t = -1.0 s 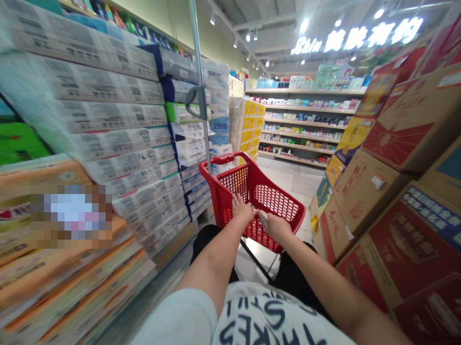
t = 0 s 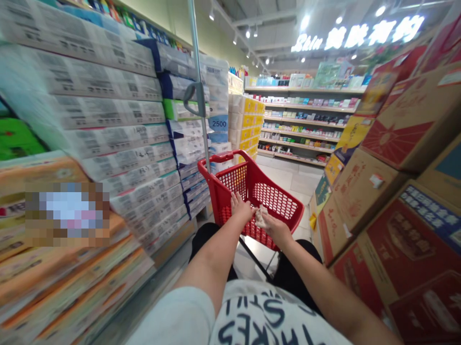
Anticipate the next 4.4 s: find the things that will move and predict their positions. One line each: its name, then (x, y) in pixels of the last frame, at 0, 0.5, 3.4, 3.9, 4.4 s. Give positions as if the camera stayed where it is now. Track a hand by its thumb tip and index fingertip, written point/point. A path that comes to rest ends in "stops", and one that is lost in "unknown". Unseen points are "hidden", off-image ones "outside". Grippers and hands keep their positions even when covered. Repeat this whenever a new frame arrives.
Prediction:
grayish-white cleaning rag: (261, 217) (271, 223) (255, 234) stops
right hand: (266, 224)/(262, 214) (272, 217)/(271, 220) (262, 234)/(257, 235) unknown

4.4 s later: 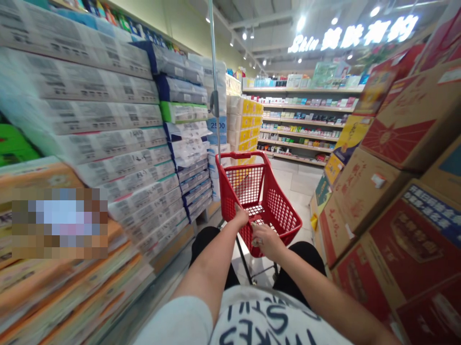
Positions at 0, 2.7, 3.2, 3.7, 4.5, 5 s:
red shopping cart: (256, 202) hidden hidden (259, 199) (267, 193) (269, 197)
grayish-white cleaning rag: (257, 241) (260, 227) (256, 228) (259, 230) (259, 213) (262, 219)
right hand: (262, 238)/(255, 239) (262, 231)/(254, 230) (260, 232)/(253, 233) (264, 230)/(256, 230) (258, 213)/(259, 201) (271, 232)/(270, 221)

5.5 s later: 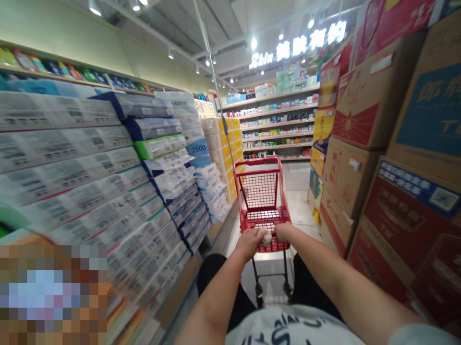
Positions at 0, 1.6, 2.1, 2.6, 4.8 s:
red shopping cart: (262, 207) (262, 205) (255, 201) (248, 198) (252, 197)
grayish-white cleaning rag: (266, 238) (269, 244) (262, 239) (256, 235) (251, 233)
left hand: (261, 241)/(267, 232) (270, 247)/(268, 237) (262, 236)/(263, 235) (257, 237)/(256, 227) (256, 232)/(257, 231)
right hand: (278, 241)/(276, 236) (269, 245)/(263, 229) unknown

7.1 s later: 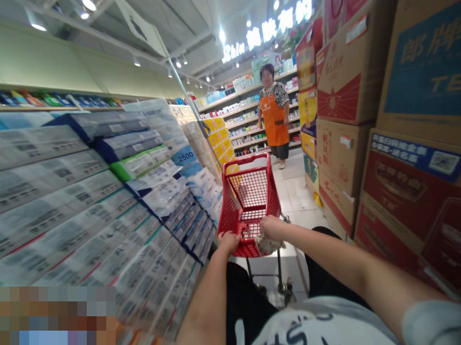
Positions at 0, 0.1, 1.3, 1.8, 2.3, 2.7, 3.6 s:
red shopping cart: (249, 205) (250, 205) (257, 209) (265, 208) (268, 208) (266, 210) (262, 210)
grayish-white cleaning rag: (266, 238) (266, 239) (263, 245) (261, 248) (264, 219) (261, 229) (257, 237)

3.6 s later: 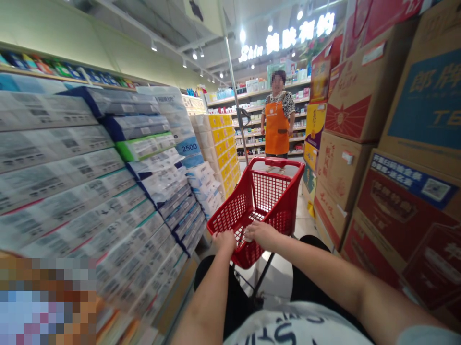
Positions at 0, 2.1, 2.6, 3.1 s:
grayish-white cleaning rag: (249, 236) hidden hidden (266, 214)
left hand: (232, 229)/(231, 239) (259, 233)/(257, 239) stops

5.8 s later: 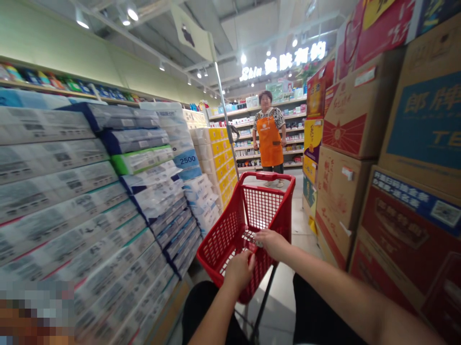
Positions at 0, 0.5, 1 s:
grayish-white cleaning rag: (259, 241) (262, 237) (265, 232)

